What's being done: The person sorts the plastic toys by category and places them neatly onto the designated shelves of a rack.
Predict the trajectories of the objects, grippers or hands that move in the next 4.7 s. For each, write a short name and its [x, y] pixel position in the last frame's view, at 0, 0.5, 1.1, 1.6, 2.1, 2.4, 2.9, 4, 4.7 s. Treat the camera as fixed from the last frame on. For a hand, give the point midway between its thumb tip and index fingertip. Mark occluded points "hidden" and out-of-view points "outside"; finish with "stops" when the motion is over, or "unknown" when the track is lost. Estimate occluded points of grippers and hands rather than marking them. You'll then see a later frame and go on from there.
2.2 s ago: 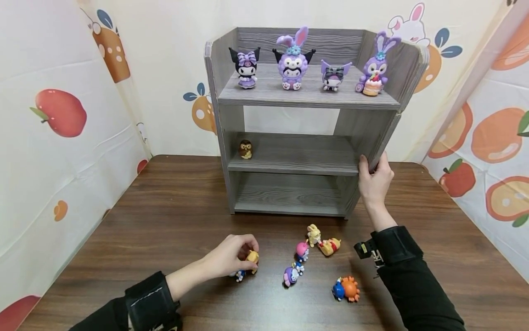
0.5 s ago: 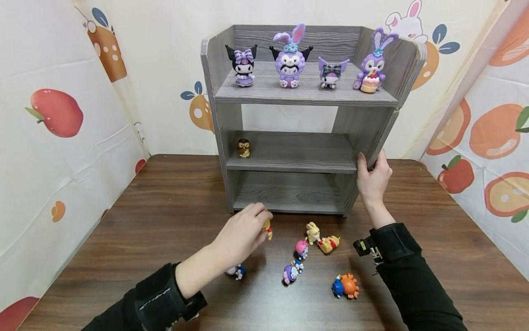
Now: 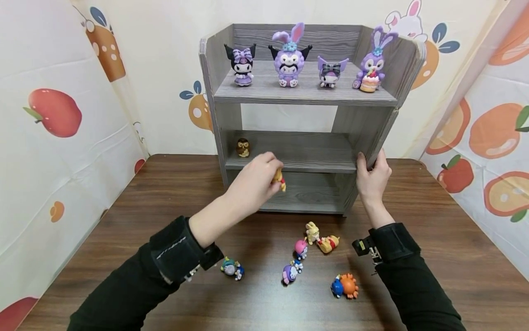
Winnie the Pooh figurine in red shirt: [279, 180] [281, 151] [281, 147] [284, 150] [283, 145] [279, 148] stops
left hand: [281, 176] [281, 147] [281, 142] [283, 147] [287, 140] [277, 143] [235, 151] [227, 153] [227, 153]

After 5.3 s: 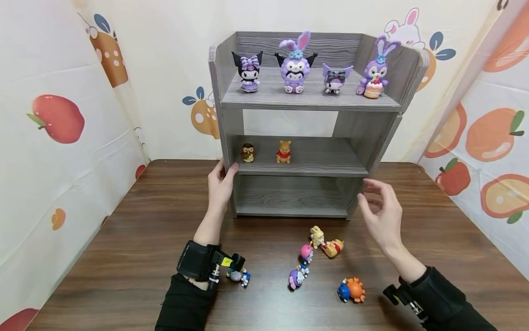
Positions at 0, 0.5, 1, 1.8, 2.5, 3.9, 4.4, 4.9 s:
pale yellow rabbit figurine: [317, 237] [317, 237] [317, 237] [317, 235] [332, 204] [318, 152] stops
right hand: [365, 189] [323, 229] [315, 238] [315, 235] [331, 203] [318, 148] stops

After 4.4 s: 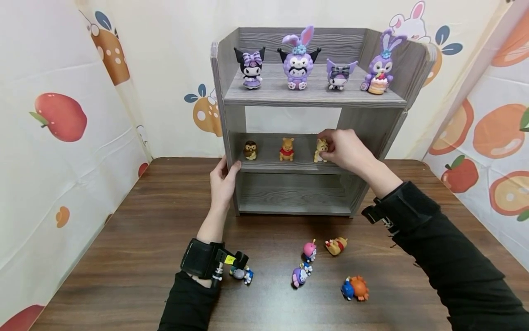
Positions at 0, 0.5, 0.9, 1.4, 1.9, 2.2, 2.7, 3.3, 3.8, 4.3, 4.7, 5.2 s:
right hand: [320, 145] [323, 145] [336, 154] [340, 205] [337, 229] [340, 235] [338, 239] [339, 240] [339, 234] [335, 232] [336, 241] [334, 246]

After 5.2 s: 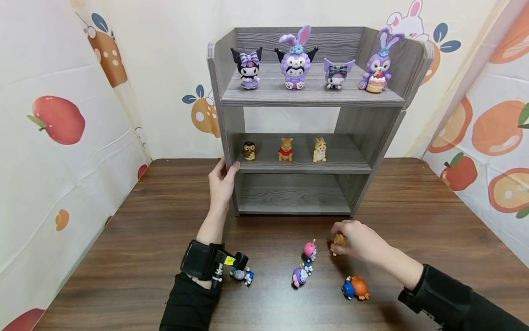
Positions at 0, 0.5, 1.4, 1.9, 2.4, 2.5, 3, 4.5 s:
Winnie the Pooh figurine hugging Piglet: [338, 244] [338, 245] [357, 196] [360, 161] [356, 151] stops
right hand: [334, 245] [336, 246] [354, 199] [359, 160] [356, 148] [356, 148] [355, 147] [335, 236]

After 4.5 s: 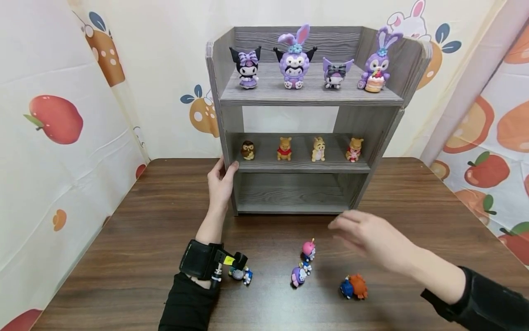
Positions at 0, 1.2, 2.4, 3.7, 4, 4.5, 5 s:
blue figurine with orange crab hat: [354, 287] [353, 288] [347, 287] [349, 279] [346, 275] [344, 274] [342, 274]
right hand: [334, 235] [351, 297] [352, 286] [352, 287] [346, 282] [344, 281] [346, 276]

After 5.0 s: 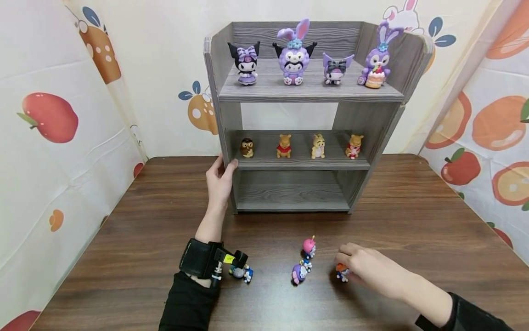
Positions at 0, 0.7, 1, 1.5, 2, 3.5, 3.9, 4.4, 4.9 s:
blue figurine with orange crab hat: [342, 272] [338, 224] [335, 206] [334, 195] stops
right hand: [347, 274] [339, 225] [337, 206] [337, 195] [338, 193] [329, 204] [315, 238] [308, 254] [308, 252]

